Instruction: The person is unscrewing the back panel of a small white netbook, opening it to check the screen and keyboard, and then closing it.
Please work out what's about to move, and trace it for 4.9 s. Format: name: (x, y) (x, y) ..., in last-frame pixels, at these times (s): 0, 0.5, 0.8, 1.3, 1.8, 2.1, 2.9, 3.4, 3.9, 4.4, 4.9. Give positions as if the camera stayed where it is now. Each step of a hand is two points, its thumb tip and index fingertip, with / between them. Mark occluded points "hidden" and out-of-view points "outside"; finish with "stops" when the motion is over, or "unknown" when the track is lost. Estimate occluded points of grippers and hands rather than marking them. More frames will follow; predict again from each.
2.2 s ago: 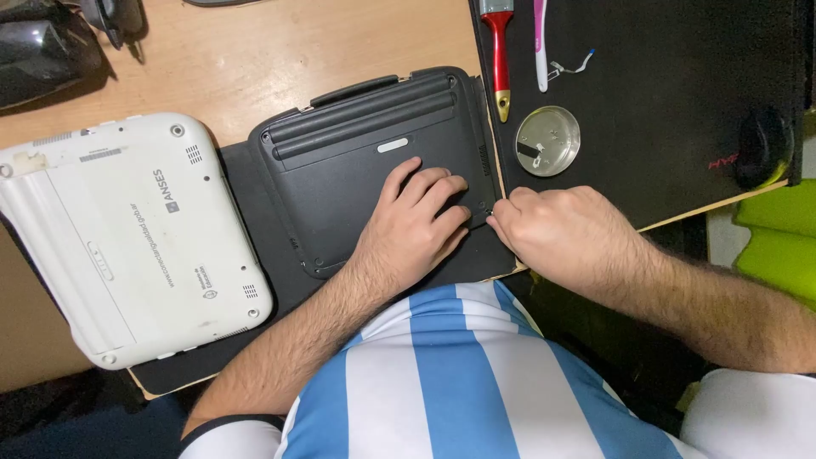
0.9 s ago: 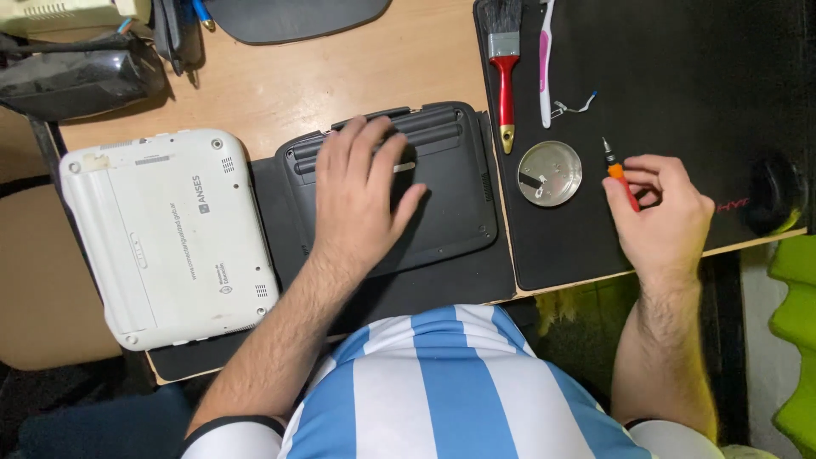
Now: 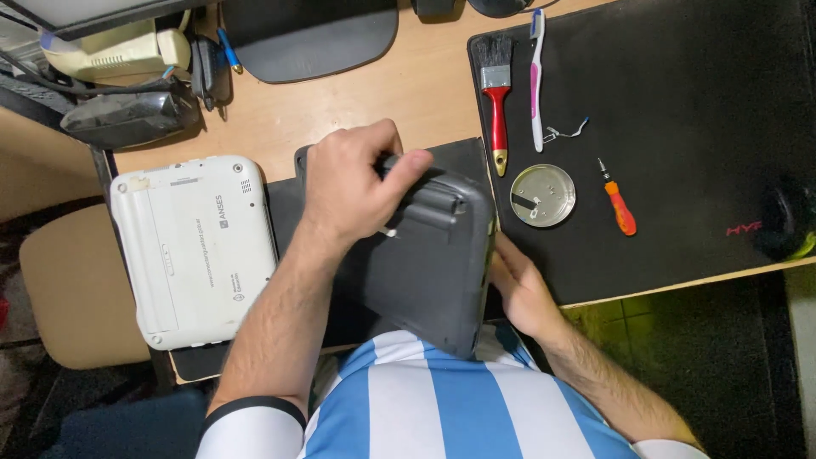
black netbook with star sticker: (408, 255) (297, 283) (360, 216) (393, 179) (414, 157) (419, 156) (417, 165) stops
white netbook: (194, 251) (194, 251) (194, 251) (194, 251) (194, 251) (194, 251) (192, 251) (238, 267) (251, 257) stops
orange-red screwdriver: (618, 203) (618, 203) (618, 203) (618, 203) (618, 203) (618, 203) (618, 203) (618, 203) (618, 203) (618, 203) (668, 200)
left hand: (434, 156)/(392, 169) (215, 151)/(291, 177) (273, 240)/(282, 219) (322, 217)/(312, 193) (353, 196)/(323, 182) (352, 208)/(325, 182) (214, 248)/(143, 219) (256, 251)/(226, 209) (300, 256)/(280, 228) (484, 270)/(481, 260) (532, 224)/(534, 214)
right hand: (489, 249)/(467, 234) (412, 245)/(393, 229) (453, 211)/(440, 197) (467, 255)/(496, 195) (464, 259)/(505, 190) (462, 259)/(482, 192) (303, 307)/(292, 270) outside/(452, 445) outside (614, 221)/(637, 197) (668, 205)/(685, 199)

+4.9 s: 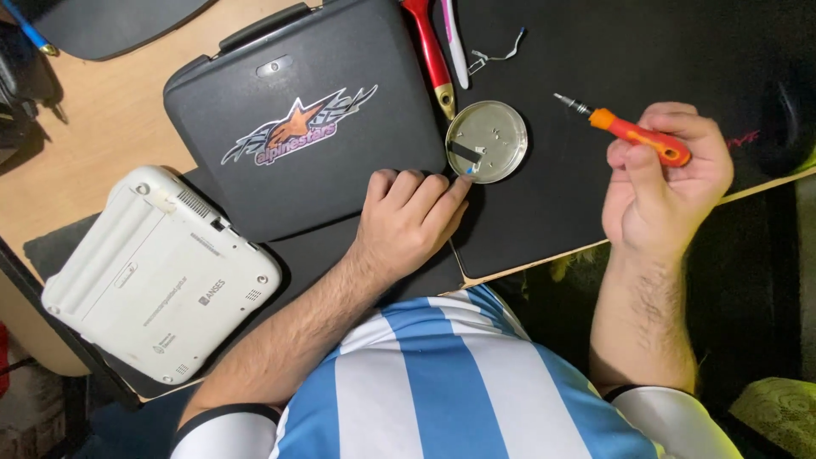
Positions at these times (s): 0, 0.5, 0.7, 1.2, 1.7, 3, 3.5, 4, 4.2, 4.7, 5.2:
white netbook: (162, 274) (162, 274) (162, 274) (152, 284) (170, 296) (161, 302) (160, 303) (168, 298) stops
orange-red screwdriver: (631, 133) (558, 157) (555, 158) (468, 221) (302, 274) (251, 335) (245, 348) (258, 343) (259, 340) (254, 341) (245, 345)
left hand: (466, 189)/(465, 178) (460, 212)/(459, 216) (445, 249)/(439, 256) (278, 291)/(223, 295) (278, 336)/(228, 301) (242, 326)/(243, 329) (245, 327)/(240, 324) (267, 329)/(243, 322) stops
right hand: (629, 142)/(653, 128) (554, 152)/(563, 148) (551, 152)/(561, 149) (448, 233)/(486, 199) (282, 286)/(293, 250) (255, 339)/(238, 338) (259, 349)/(226, 367) (271, 337)/(237, 366) (269, 334)/(241, 363) (269, 331)/(227, 362) (257, 335)/(216, 369)

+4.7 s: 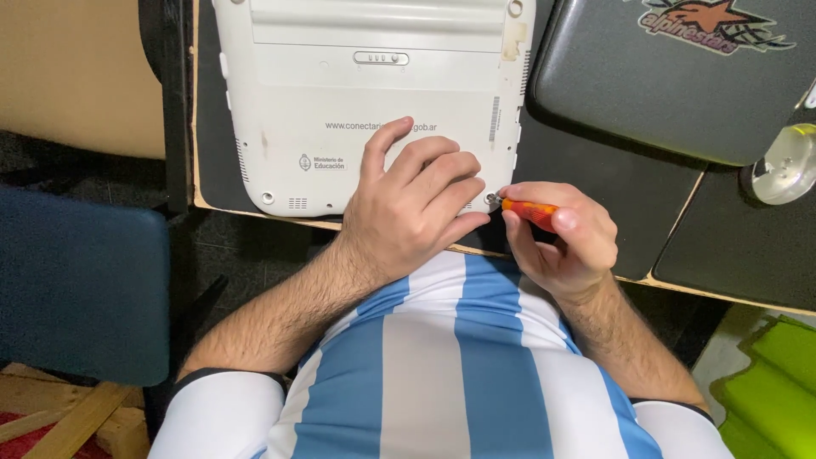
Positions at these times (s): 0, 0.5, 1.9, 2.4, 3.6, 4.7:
left hand: (498, 203)/(474, 184) (497, 204)/(471, 186) (510, 206)/(500, 202) (505, 209)/(495, 207) (320, 191)/(317, 119) (318, 188)/(317, 119)
right hand: (512, 211)/(561, 214) (499, 206)/(537, 216) (481, 221)/(555, 236) (552, 213)/(535, 219) (523, 210)/(524, 234) (542, 209)/(532, 234)

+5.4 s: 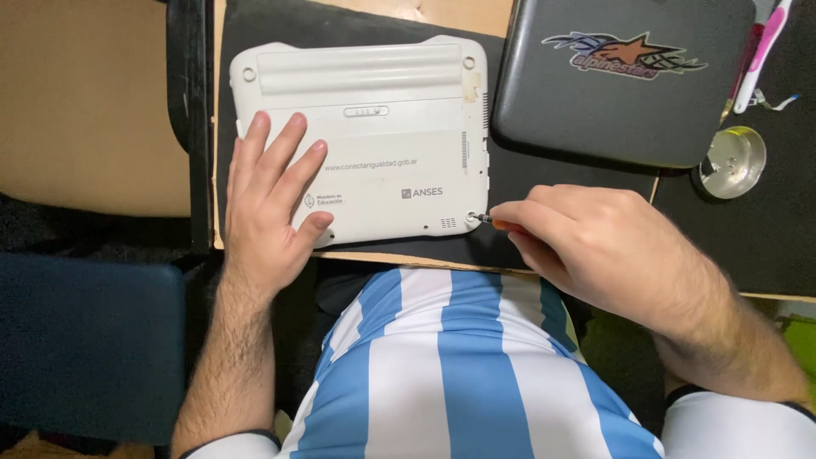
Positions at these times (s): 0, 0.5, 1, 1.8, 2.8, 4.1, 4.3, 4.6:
white netbook: (361, 142) (371, 169) (364, 165) (409, 110) (417, 120) (384, 125) (392, 121) (394, 121)
orange-red screwdriver: (500, 223) (531, 224) (496, 176) (814, 201) (700, 194) (630, 185) stops
left hand: (326, 220)/(321, 146) (364, 286)/(324, 201) (337, 304)/(328, 243) (471, 243)/(447, 175) (503, 212)/(489, 160) (537, 195)/(532, 178) (551, 186)/(545, 183) (552, 183)/(547, 189)
right hand: (517, 231)/(503, 219) (533, 233)/(523, 208) (493, 186)/(491, 159) (815, 185)/(810, 190) (713, 193)/(696, 185) (637, 179)/(626, 175) (630, 182)/(621, 177) (628, 184)/(622, 179)

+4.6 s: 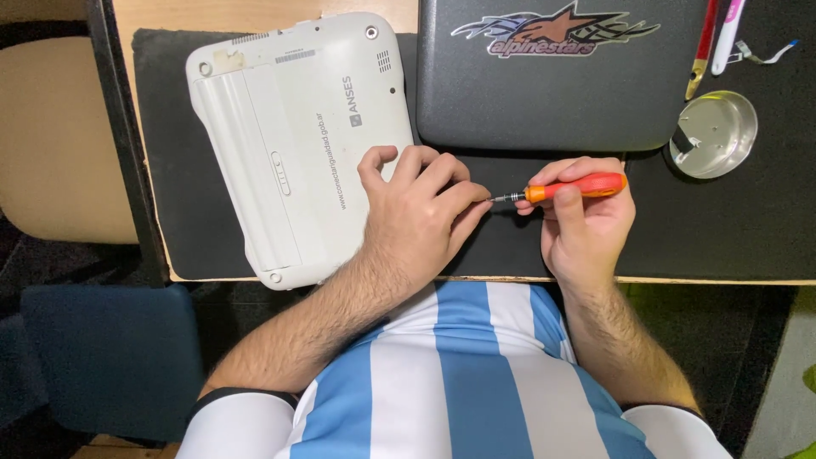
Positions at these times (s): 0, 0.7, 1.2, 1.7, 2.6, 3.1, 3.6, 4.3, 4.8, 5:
white netbook: (305, 149) (303, 150) (303, 147) (313, 158) (321, 167) (317, 166) stops
orange-red screwdriver: (569, 189) (563, 200) (526, 222) (433, 263) (414, 259) (412, 269) (411, 270) (423, 269) (418, 272) (415, 266)
left hand: (487, 191)/(482, 198) (485, 191)/(481, 198) (372, 218)/(370, 208) (409, 258)/(386, 220) stops
right hand: (566, 186)/(568, 177) (550, 200)/(561, 185) (496, 224)/(561, 197) (425, 268)/(456, 274) (425, 258)/(415, 268) (410, 266)/(417, 284) (412, 263)/(405, 288) (412, 275)/(434, 286) (415, 268)/(414, 294) (424, 265)/(410, 282)

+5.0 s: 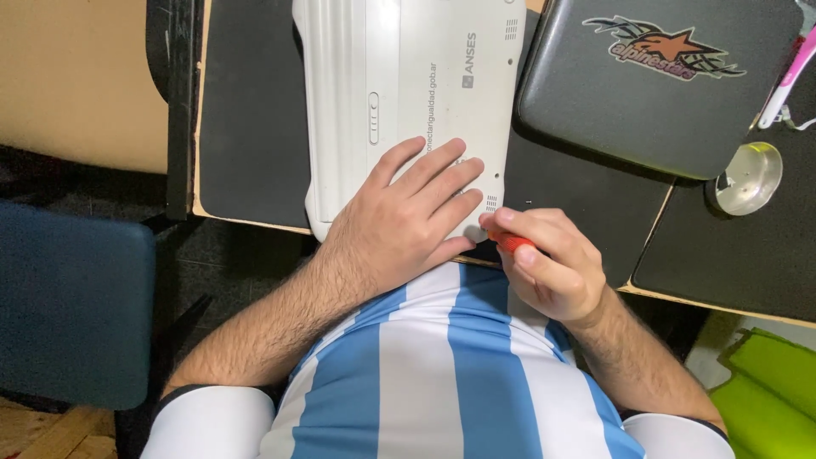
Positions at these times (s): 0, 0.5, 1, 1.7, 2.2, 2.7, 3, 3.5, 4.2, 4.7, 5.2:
orange-red screwdriver: (511, 241) (515, 242) (508, 247) (488, 233) (497, 234) (494, 235) (486, 235) (490, 234) (503, 232) (514, 231) (516, 246)
right hand: (507, 243)/(521, 255) (498, 251)/(530, 255) (496, 255)/(520, 261) (565, 243)/(538, 266) (547, 247)/(526, 243) (497, 236)/(549, 265) (541, 240)/(540, 272) (504, 259)/(533, 247) (504, 239)/(515, 244) (512, 231)/(531, 229) (502, 238)/(530, 252)

